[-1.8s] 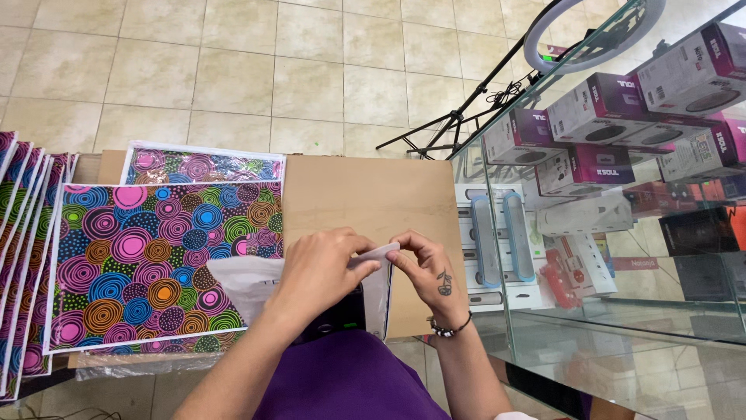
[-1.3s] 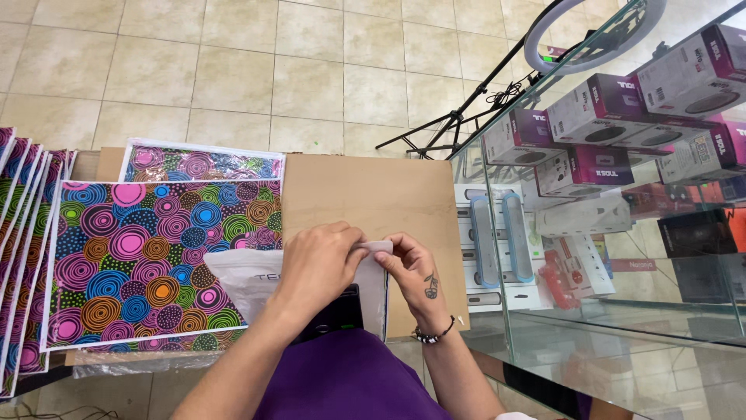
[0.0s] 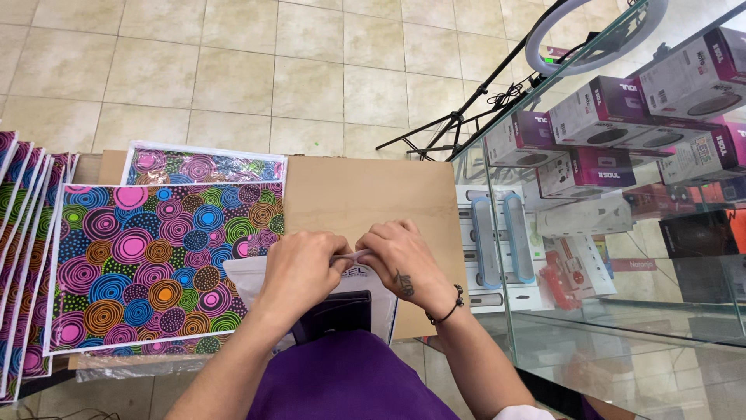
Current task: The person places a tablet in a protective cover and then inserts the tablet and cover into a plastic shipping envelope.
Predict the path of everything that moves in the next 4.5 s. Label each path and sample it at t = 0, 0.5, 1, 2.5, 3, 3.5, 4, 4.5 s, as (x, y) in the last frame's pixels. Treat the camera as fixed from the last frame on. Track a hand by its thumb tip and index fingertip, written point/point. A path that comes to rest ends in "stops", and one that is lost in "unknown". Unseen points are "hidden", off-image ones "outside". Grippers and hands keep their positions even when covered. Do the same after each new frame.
white and clear Tecnocel pouch with black tablet case: (335, 308) (330, 307) (336, 306) (340, 304) (340, 304) (348, 290) (324, 254) (393, 186)
left hand: (341, 262)/(341, 264) (327, 262)/(329, 258) (320, 260)/(324, 256) (305, 261)/(300, 261) (294, 268)/(287, 262) (315, 299)/(314, 280) (313, 235)/(307, 243) (277, 274)/(238, 249)
right hand: (360, 260)/(365, 255) (364, 257)/(369, 252) (360, 256)/(366, 251) (328, 258)/(335, 254) (375, 255)/(388, 253) (411, 234)/(436, 199) (369, 274)/(351, 266) (416, 227)/(402, 210)

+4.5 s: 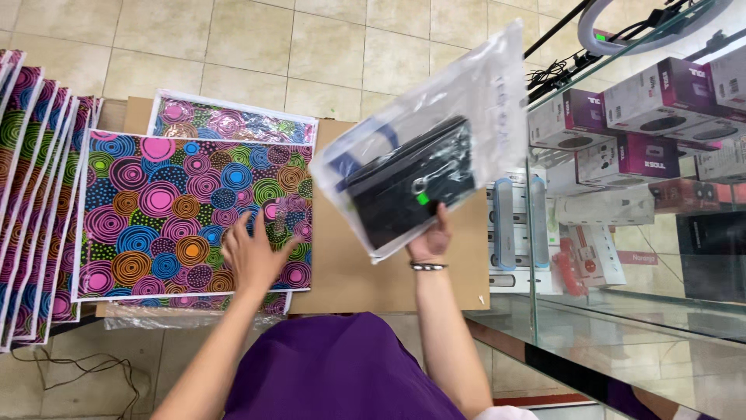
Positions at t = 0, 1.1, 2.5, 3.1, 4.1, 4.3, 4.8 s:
white and clear Tecnocel pouch with black tablet case: (422, 157) (405, 258) (360, 214) (331, 217) hidden hidden hidden
plastic bag with colorful circle pattern: (195, 215) (219, 166) (208, 207) (197, 220) (216, 238) (223, 254) (107, 385)
left hand: (300, 238)/(261, 210) (280, 245)/(284, 244) (307, 256)/(317, 243) (294, 179)/(296, 166) (83, 208)/(55, 172) (80, 239)/(60, 196) outside
right hand: (441, 201)/(428, 183) (414, 286)/(422, 288) (336, 256)/(337, 273) (298, 279)/(326, 251) (405, 209)/(436, 170) (412, 206)/(441, 173) (62, 308)/(22, 238)

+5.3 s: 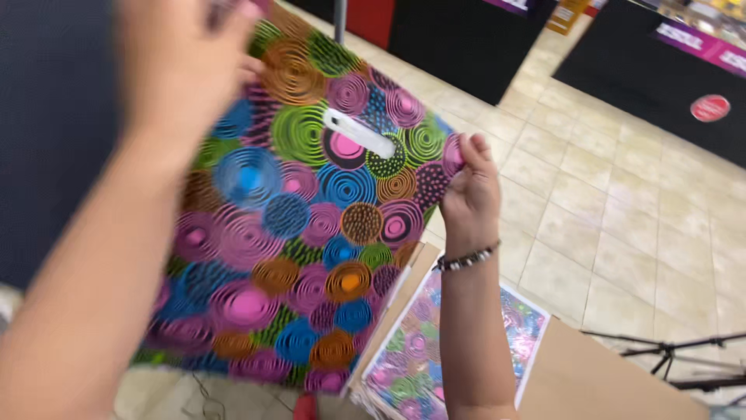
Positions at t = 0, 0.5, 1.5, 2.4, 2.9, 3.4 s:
plastic bag with colorful circle pattern: (297, 222) (329, 256) (319, 239) stops
left hand: (253, 16)/outside (349, 131)/(341, 129) outside (455, 341)/(513, 324) outside (309, 259)/(312, 246)
right hand: (463, 137)/(471, 139) (454, 212)/(460, 214) outside outside/(634, 407) outside (397, 339)/(372, 337)

